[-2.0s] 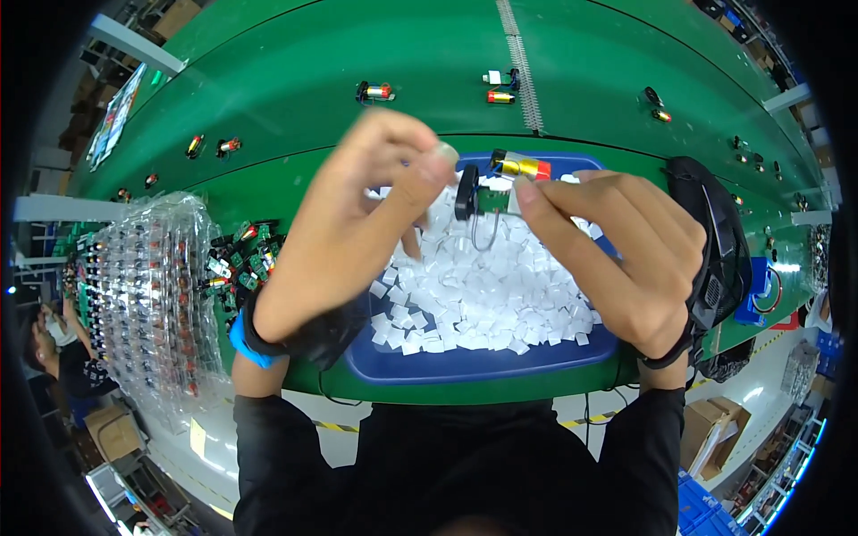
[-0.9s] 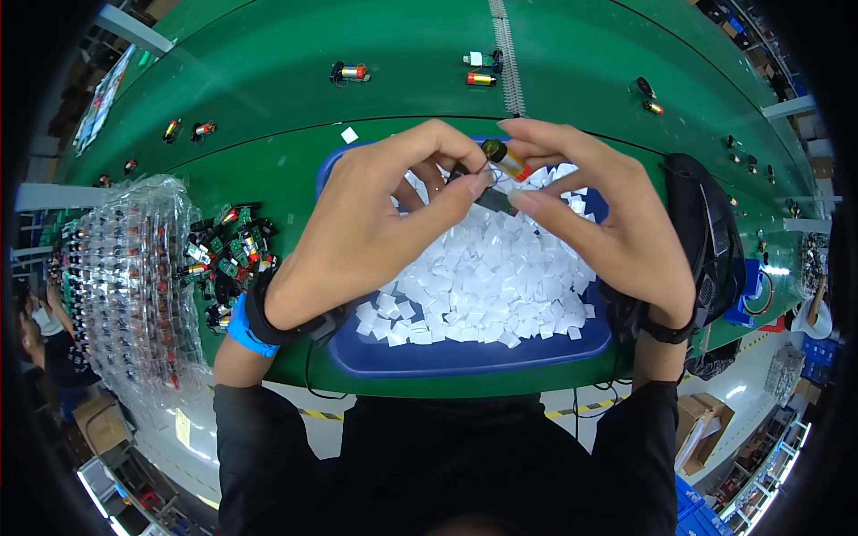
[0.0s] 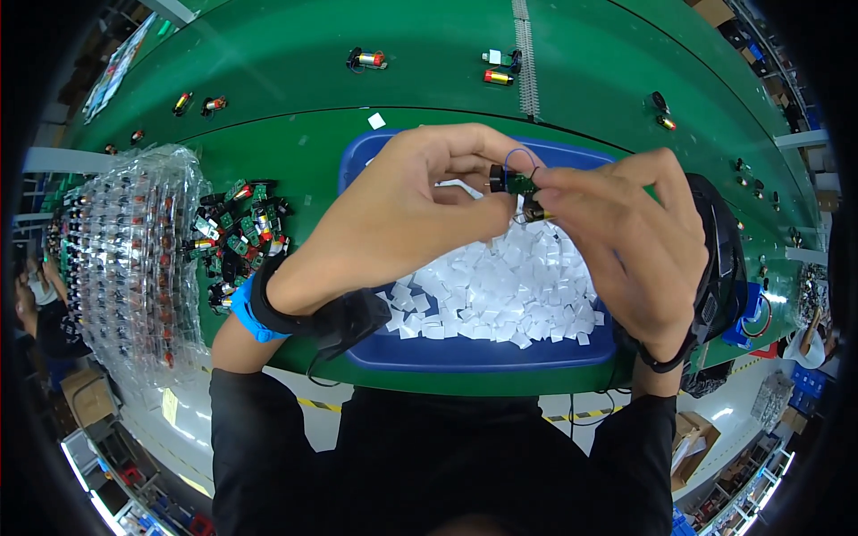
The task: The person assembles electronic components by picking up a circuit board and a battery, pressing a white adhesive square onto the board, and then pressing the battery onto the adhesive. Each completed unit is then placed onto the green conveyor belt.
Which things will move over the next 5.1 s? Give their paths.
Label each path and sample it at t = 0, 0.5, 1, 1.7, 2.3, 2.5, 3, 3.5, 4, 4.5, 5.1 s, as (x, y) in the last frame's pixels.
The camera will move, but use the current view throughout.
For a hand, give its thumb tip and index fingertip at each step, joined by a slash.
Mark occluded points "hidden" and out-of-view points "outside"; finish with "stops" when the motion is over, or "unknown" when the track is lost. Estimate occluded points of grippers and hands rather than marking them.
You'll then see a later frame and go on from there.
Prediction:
circuit board with wired battery: (520, 192) (545, 171) (537, 181) (535, 190) (400, 62) (390, 53) stops
circuit board with wired battery: (500, 67) (500, 67) (500, 67) (500, 67) (500, 67) (500, 67) (538, 127) (577, 163) (547, 164) (553, 170) (554, 189)
left hand: (518, 206)/(531, 176) (523, 212)/(535, 149) (525, 230)/(528, 135) (501, 213)/(539, 165) (421, 64)/(412, 52) (449, 41)/(447, 23) (500, 93)/(507, 101) (522, 222)/(535, 152) (518, 180)/(526, 176) (528, 209)/(517, 169) (521, 208)/(517, 187)
right hand: (564, 216)/(566, 195) (575, 205)/(607, 173) (557, 224)/(574, 186) (543, 206)/(546, 186) (530, 292)/(559, 246) (530, 298)/(556, 256) (512, 232)/(540, 205) (555, 196)/(553, 196) (567, 212)/(584, 199) (588, 195)/(598, 180) (556, 202)/(568, 164)

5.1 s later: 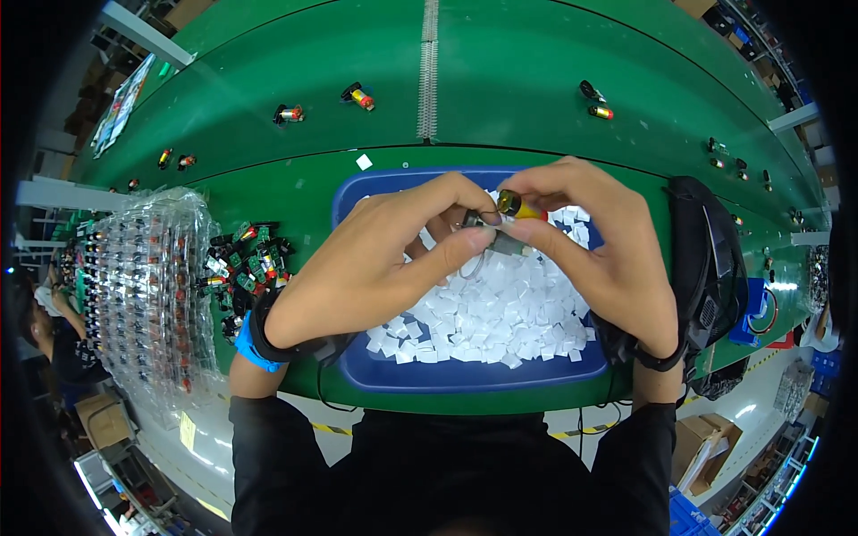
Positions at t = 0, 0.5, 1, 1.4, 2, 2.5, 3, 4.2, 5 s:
circuit board with wired battery: (504, 222) (480, 233) (492, 226) (492, 210) (505, 228) (507, 228) (329, 107) (328, 118) (328, 118)
left hand: (484, 240)/(483, 220) (464, 198)/(495, 195) (499, 261)/(508, 207) (485, 235)/(489, 163) (476, 245)/(494, 192) (476, 235)/(484, 200) (332, 122)/(314, 108) (520, 222)/(514, 173) (502, 210)/(512, 187)
right hand: (520, 231)/(527, 193) (508, 264)/(515, 246) (531, 243)/(535, 232) (529, 259)/(543, 220) (515, 249)/(506, 233) (498, 243)/(522, 222) (516, 260)/(530, 223) (539, 217)/(541, 180) (547, 200)/(547, 160)

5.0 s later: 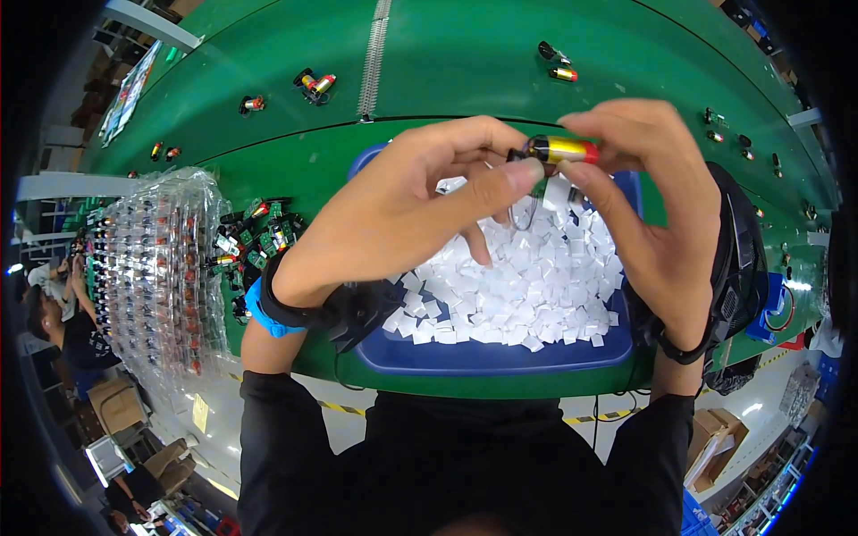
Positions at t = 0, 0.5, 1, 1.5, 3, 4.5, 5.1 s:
circuit board with wired battery: (552, 161) (554, 147) (556, 152) (562, 193) (564, 182) (334, 68) (334, 68)
circuit board with wired battery: hidden hidden hidden hidden hidden (320, 198) (572, 179)
left hand: (535, 181)/(543, 158) (527, 180)/(530, 120) (530, 183)/(519, 105) (532, 176)/(536, 141) (526, 210)/(542, 148) (314, 203)/(310, 164) (540, 207)/(573, 142)
right hand: (580, 174)/(582, 130) (591, 177)/(604, 153) (586, 173)/(593, 133) (575, 232)/(581, 188) (576, 205)/(568, 173) (555, 238)/(560, 180) (597, 207)/(621, 149)

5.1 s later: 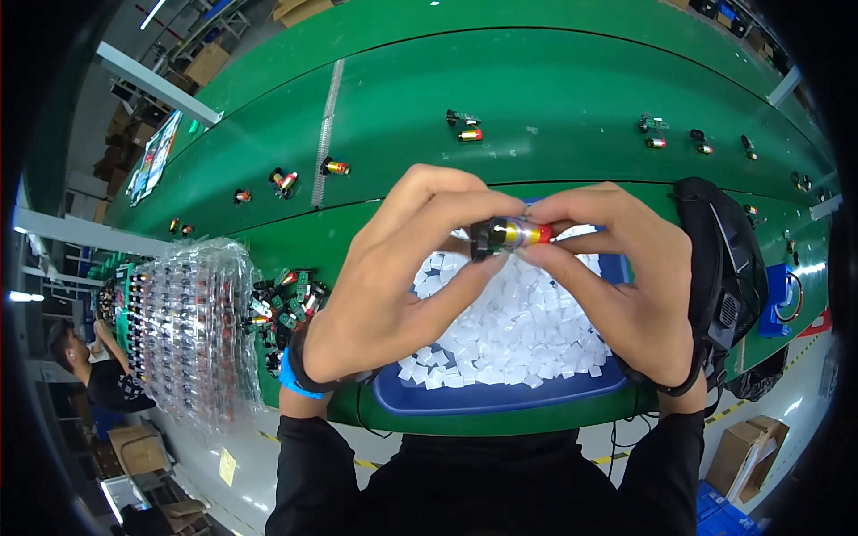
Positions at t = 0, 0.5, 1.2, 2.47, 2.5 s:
circuit board with wired battery: (509, 236) (515, 207) (515, 206) (517, 231) (518, 232)
left hand: (492, 261)/(502, 208) (455, 242)/(483, 235) (450, 249)/(479, 218) (489, 226)/(490, 185) (488, 233)/(492, 197)
right hand: (538, 252)/(542, 203) (544, 217)/(551, 178) (545, 213)/(556, 171) (546, 231)/(563, 184) (544, 232)/(560, 187)

